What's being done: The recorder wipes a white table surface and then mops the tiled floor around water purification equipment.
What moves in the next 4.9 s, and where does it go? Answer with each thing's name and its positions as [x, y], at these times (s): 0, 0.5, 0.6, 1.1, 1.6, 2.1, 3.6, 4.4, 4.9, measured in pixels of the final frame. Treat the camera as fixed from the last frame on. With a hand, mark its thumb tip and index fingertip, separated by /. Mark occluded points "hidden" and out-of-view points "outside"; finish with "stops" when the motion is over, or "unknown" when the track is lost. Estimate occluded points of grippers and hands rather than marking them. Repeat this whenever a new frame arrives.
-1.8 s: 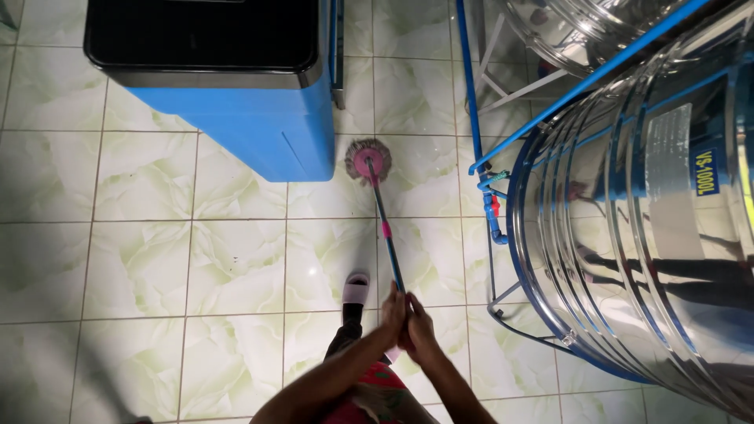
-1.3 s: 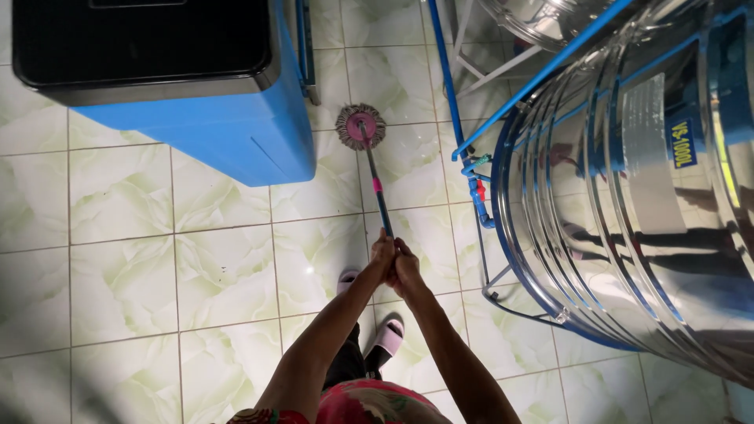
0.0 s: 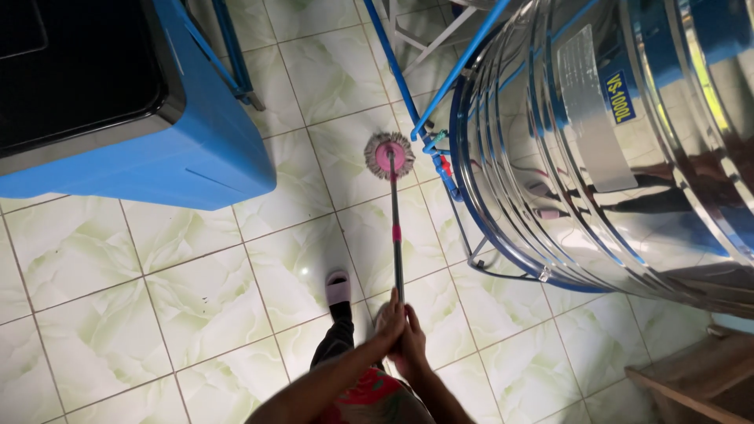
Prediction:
pink spin mop: [396, 218] [393, 228] [395, 239] [392, 215] [394, 212] [386, 240] [397, 271] [409, 289] [408, 297]
left hand: [402, 302]/[393, 285] [389, 312]/[382, 294] [385, 321]/[380, 301] [374, 289]/[370, 272] [374, 281]/[372, 266] [371, 315]/[367, 297] [359, 336]/[360, 319] [355, 345]/[360, 323] [362, 356]/[364, 337]
right hand: [402, 314]/[403, 303] [388, 327]/[392, 318] [384, 341]/[386, 331] [369, 302]/[369, 292] [371, 291]/[371, 282] [365, 330]/[370, 318] [356, 348]/[360, 339] [360, 352]/[345, 348] [361, 376]/[364, 364]

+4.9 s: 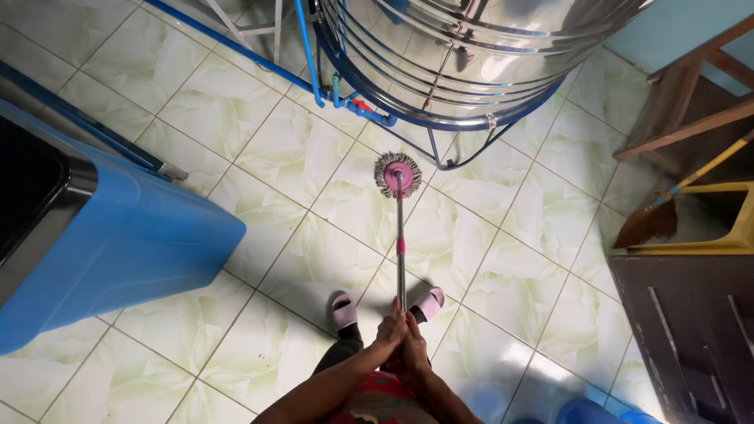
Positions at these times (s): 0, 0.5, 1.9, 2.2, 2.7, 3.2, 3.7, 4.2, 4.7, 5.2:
pink spin mop: [401, 233] [400, 213] [283, 142] [293, 146] [315, 215] [266, 186] [229, 162] [296, 230] [301, 229] [326, 259]
left hand: [403, 306]/[396, 291] [401, 276]/[398, 267] [326, 180]/[332, 181] [340, 191]/[336, 185] [396, 239]/[384, 242] [333, 201]/[326, 203] [285, 181]/[280, 178] [374, 250]/[365, 248] [366, 228]/[356, 226] [408, 254]/[394, 251]
right hand: [403, 318]/[402, 308] [399, 286]/[401, 278] [329, 184]/[320, 178] [340, 193]/[338, 184] [399, 238]/[388, 232] [335, 198]/[328, 198] [289, 181]/[283, 176] [377, 246]/[367, 240] [371, 227]/[364, 230] [416, 251]/[404, 252]

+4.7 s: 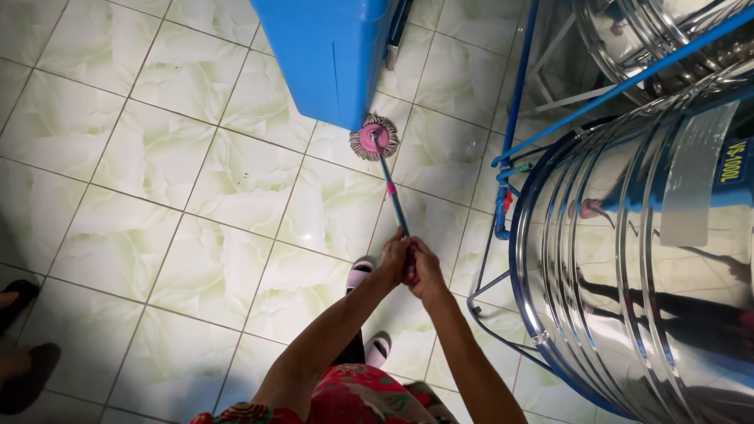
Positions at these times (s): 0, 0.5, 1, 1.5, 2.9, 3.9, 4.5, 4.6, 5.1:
pink spin mop: [388, 178] [368, 211] [343, 191] [340, 207] [254, 178] [181, 87] [129, 7] [120, 9] [89, 17]
left hand: [407, 238]/[403, 227] [399, 286]/[394, 271] [388, 257]/[379, 246] [387, 273]/[376, 260] [273, 252]/[271, 243] [213, 165]/[220, 160] [166, 81]/[172, 82] [156, 86]/[162, 84] [150, 82]/[164, 90]
right hand: [414, 243]/[409, 239] [407, 295]/[400, 282] [394, 262]/[388, 251] [395, 280]/[388, 268] [261, 257]/[268, 249] [216, 168]/[223, 160] [158, 82]/[168, 78] [151, 84]/[160, 80] [137, 78]/[141, 73]

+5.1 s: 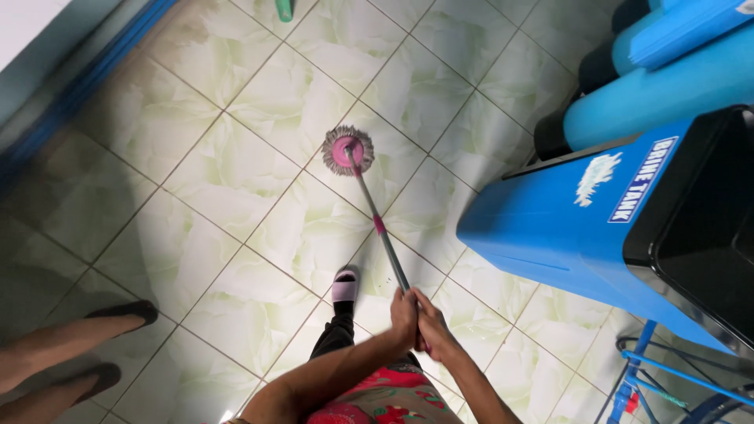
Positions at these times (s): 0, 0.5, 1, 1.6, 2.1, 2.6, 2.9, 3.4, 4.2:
pink spin mop: [372, 210] [359, 185] [354, 182] [345, 143] [337, 85] [324, 87] [299, 82] [291, 46] [380, 86]
left hand: [410, 290]/[411, 289] [391, 259]/[386, 252] [400, 245]/[399, 242] [392, 213]/[381, 208] [367, 156]/[366, 151] [364, 165]/[358, 164] [347, 156]/[341, 154] [322, 120]/[323, 123] [368, 167]/[363, 165]
right hand: [418, 306]/[412, 288] [397, 264]/[393, 254] [408, 255]/[402, 245] [396, 218]/[389, 209] [369, 158]/[365, 150] [368, 165]/[365, 159] [350, 153]/[347, 148] [326, 122]/[323, 117] [364, 159]/[366, 158]

